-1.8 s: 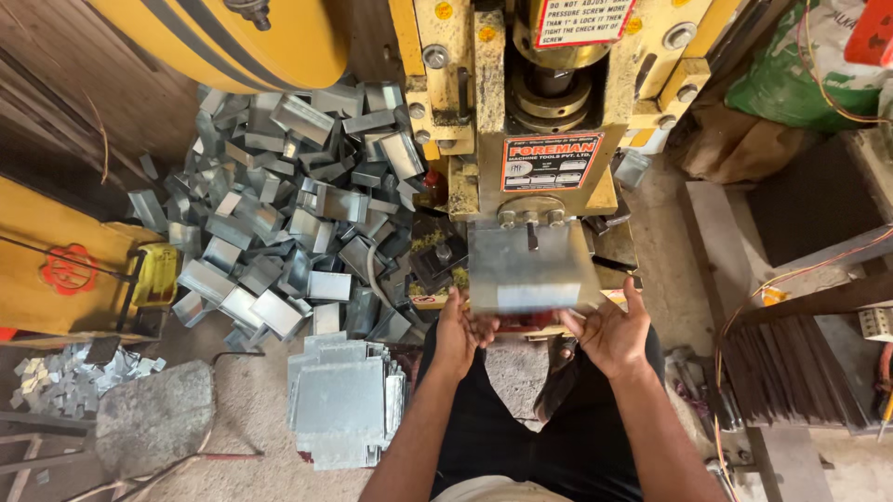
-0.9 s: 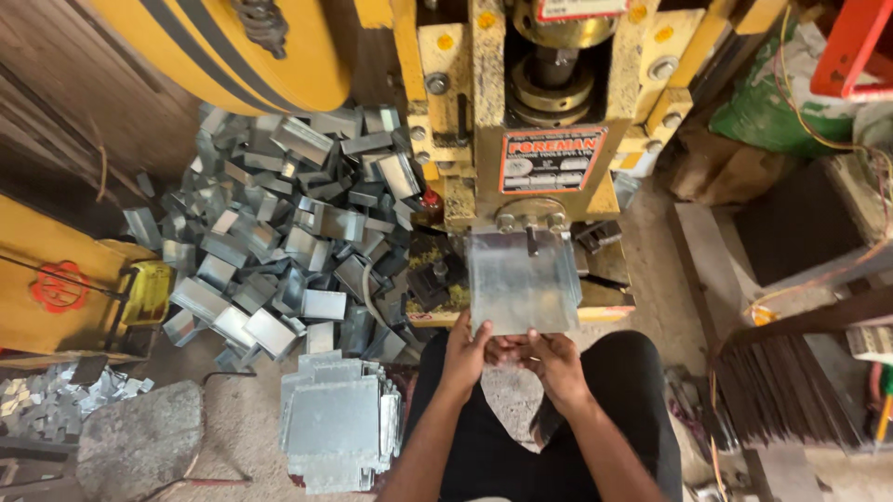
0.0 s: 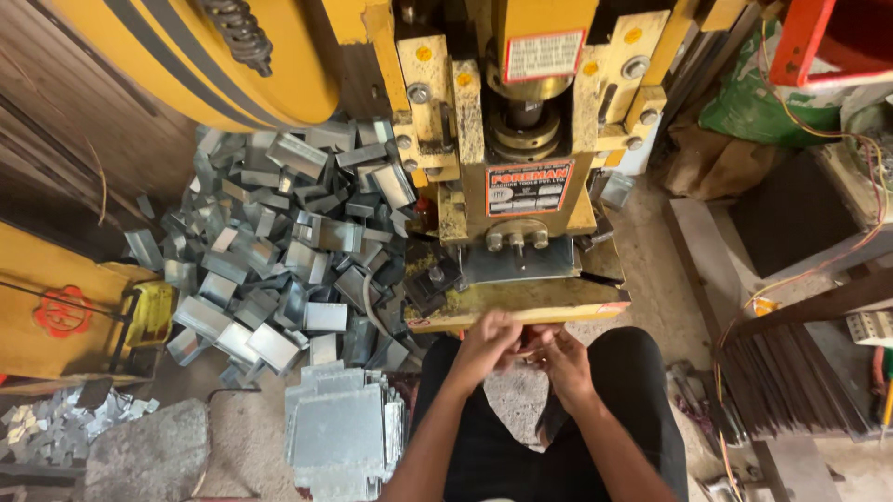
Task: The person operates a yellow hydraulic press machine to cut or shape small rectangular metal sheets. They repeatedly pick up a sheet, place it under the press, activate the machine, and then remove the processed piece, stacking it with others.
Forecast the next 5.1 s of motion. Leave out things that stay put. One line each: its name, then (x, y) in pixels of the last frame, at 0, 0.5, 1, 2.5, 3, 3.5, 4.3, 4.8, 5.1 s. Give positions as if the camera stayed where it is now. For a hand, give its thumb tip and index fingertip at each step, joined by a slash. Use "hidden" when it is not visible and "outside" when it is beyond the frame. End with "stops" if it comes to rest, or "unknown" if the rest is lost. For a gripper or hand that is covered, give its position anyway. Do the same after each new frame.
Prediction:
galvanized sheet metal piece: (520, 261) (558, 329) (517, 279) (547, 333) (636, 201) hidden hidden hidden hidden
left hand: (517, 327)/(514, 326) (517, 340)/(533, 346) (488, 320)/(467, 291) (490, 402)/(482, 376) (390, 446)/(348, 425) (361, 430)/(294, 426) (399, 442)/(357, 408) (315, 447)/(312, 438) (329, 442)/(317, 442)
right hand: (545, 332)/(534, 332) (629, 307)/(585, 308) (540, 315)/(568, 273) (601, 340)/(602, 329) (681, 307)/(658, 304) (614, 335)/(596, 331) (568, 346)/(550, 346) (568, 351)/(550, 351) (552, 346)/(534, 346)

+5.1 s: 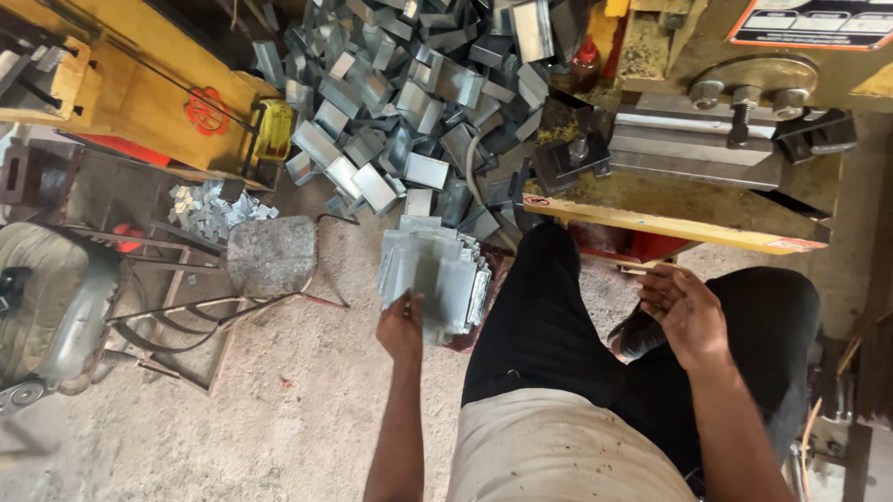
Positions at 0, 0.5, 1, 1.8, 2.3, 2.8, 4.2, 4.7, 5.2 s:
galvanized sheet metal piece: (423, 284) (494, 273) (679, 220) (704, 181) (713, 194) (674, 204) (674, 197) (674, 192) (680, 190)
left hand: (418, 293)/(408, 289) (437, 272)/(440, 273) (609, 250)/(613, 230) (570, 195)/(608, 200) (634, 236)/(656, 207) (609, 222)/(617, 219) (583, 210)/(628, 212) (628, 223)/(621, 195) (632, 251)/(628, 236)
right hand: (683, 275)/(658, 269) (625, 335)/(612, 308) (747, 285)/(744, 256) (844, 240)/(773, 224) (684, 332)/(673, 312) (777, 256)/(741, 243) (766, 221)/(758, 216) (680, 246)/(663, 242) (682, 247)/(669, 242)

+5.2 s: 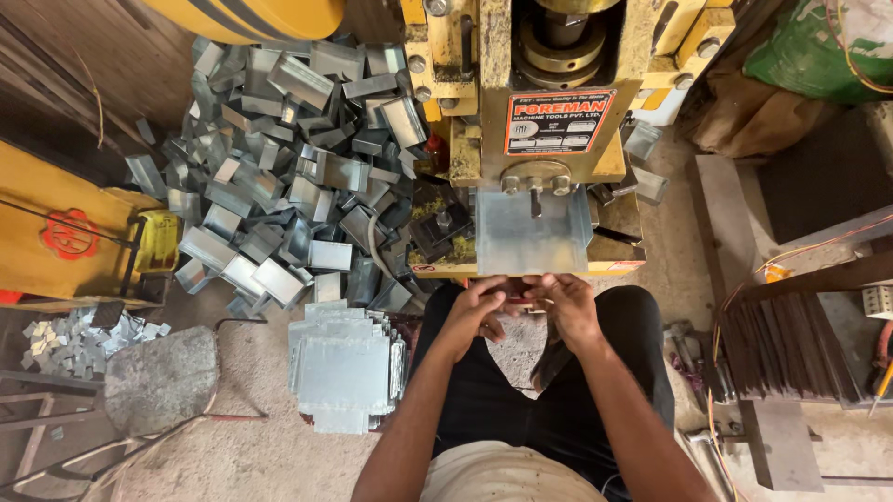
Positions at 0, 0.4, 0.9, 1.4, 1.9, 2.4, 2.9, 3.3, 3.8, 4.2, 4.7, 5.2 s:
galvanized sheet metal piece: (532, 231) (529, 212) (540, 237) (527, 212) (539, 221) (527, 203) (524, 200) (533, 207) (552, 242) (669, 229) (671, 206) (674, 175)
left hand: (505, 291)/(503, 278) (531, 233)/(544, 253) (473, 247)/(485, 238) (493, 251)/(472, 218) (516, 262)/(473, 216) (499, 278)/(460, 228) (507, 242)/(490, 217) (515, 222)/(502, 216) (543, 275)/(534, 273) (429, 313)/(415, 289) (394, 363)/(359, 342) (338, 364)/(277, 367)
right hand: (545, 278)/(536, 276) (586, 263)/(559, 266) (574, 265)/(602, 235) (552, 251)/(580, 217) (554, 249)/(592, 213) (597, 249)/(586, 229) (546, 248)/(598, 200) (565, 242)/(587, 213) (614, 250)/(613, 234) (688, 259)/(684, 253) (633, 258)/(619, 253) (615, 277)/(601, 273)

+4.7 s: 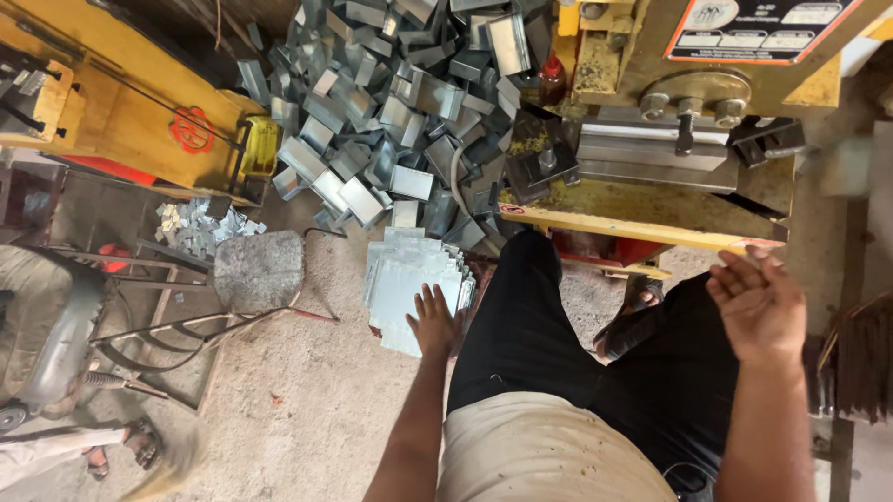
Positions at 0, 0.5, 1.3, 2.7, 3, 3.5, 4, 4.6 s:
galvanized sheet metal piece: (850, 206) (876, 166) stops
galvanized sheet metal piece: (413, 290) (410, 292) (611, 252) (658, 202) (676, 209) (651, 227) (644, 201) (665, 170)
left hand: (462, 311)/(433, 283) (410, 299)/(356, 289) (540, 235)/(545, 237) (545, 207)/(592, 218) (565, 241)/(617, 233) (588, 220)/(601, 224) (567, 212)/(583, 221) (543, 201)/(599, 208)
right hand: (773, 261)/(754, 251) (739, 278)/(721, 270) (651, 312)/(649, 297) (765, 198)/(734, 198) (679, 276)/(681, 251) (745, 269)/(716, 258) (760, 240)/(708, 231) (773, 206)/(717, 206)

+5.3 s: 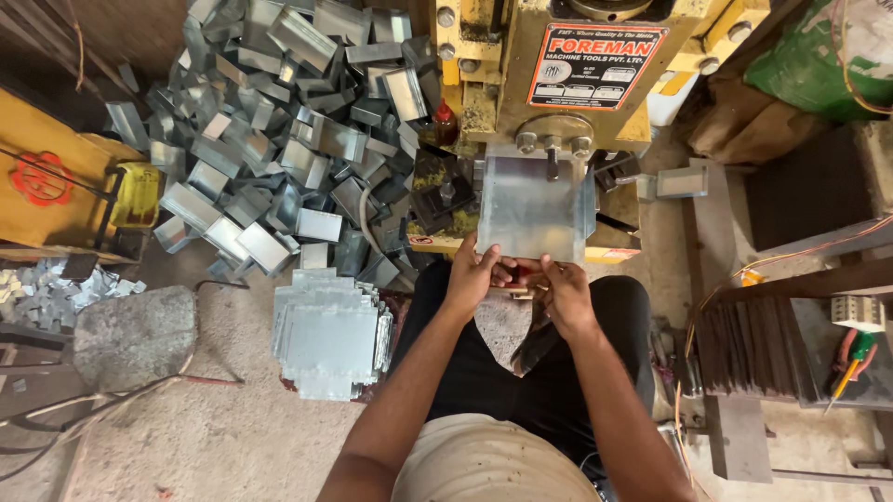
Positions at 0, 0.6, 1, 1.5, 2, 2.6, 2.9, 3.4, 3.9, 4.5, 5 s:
galvanized sheet metal piece: (533, 208) (531, 203) (530, 200) (530, 203) (535, 182) (546, 224) (527, 190) (537, 185) (544, 180) (577, 286) (754, 155)
galvanized sheet metal piece: (329, 340) (329, 340) (329, 340) (329, 340) (329, 340) (329, 340) (329, 340) (329, 340) (329, 340) (329, 340) (365, 325)
left hand: (497, 242)/(493, 229) (496, 241)/(492, 227) (494, 234)/(486, 218) (526, 299)/(533, 301) (536, 194)/(550, 220) (447, 224)/(488, 222) (490, 228)/(472, 199) (491, 222)/(477, 190) (501, 222)/(473, 180) (386, 338)/(348, 314) (328, 324)/(319, 314)
right hand: (543, 254)/(523, 260) (543, 250)/(528, 258) (539, 248)/(528, 252) (542, 250)/(533, 254) (584, 248)/(563, 252) (581, 240)/(615, 224) (547, 235)/(581, 199) (560, 225)/(590, 191) (563, 219)/(595, 184) (636, 285)/(636, 278) (710, 273)/(684, 260)

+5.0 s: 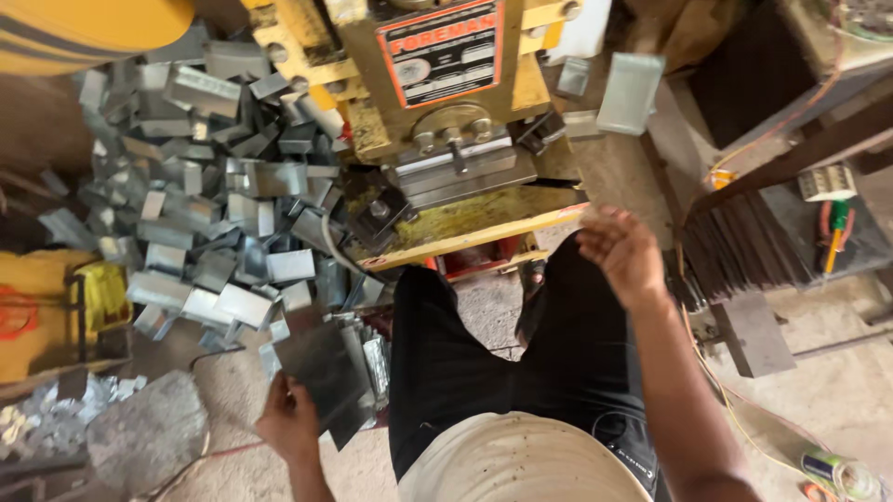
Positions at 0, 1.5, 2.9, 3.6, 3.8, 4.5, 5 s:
galvanized sheet metal piece: (629, 93) (600, 196) stops
galvanized sheet metal piece: (324, 374) (451, 215) (456, 216) (450, 216) (452, 209) (441, 205) (445, 211)
left hand: (294, 383)/(282, 375) (391, 249)/(412, 250) (408, 253)/(416, 256) (393, 254)/(414, 257) (381, 251)/(414, 250) (424, 249)/(412, 229) (426, 250)/(410, 229)
right hand: (628, 215)/(604, 210) (537, 199)/(513, 193) (540, 224)/(510, 232) (548, 203)/(501, 220) (555, 199)/(506, 217) (482, 251)/(473, 250) (477, 246)/(469, 253)

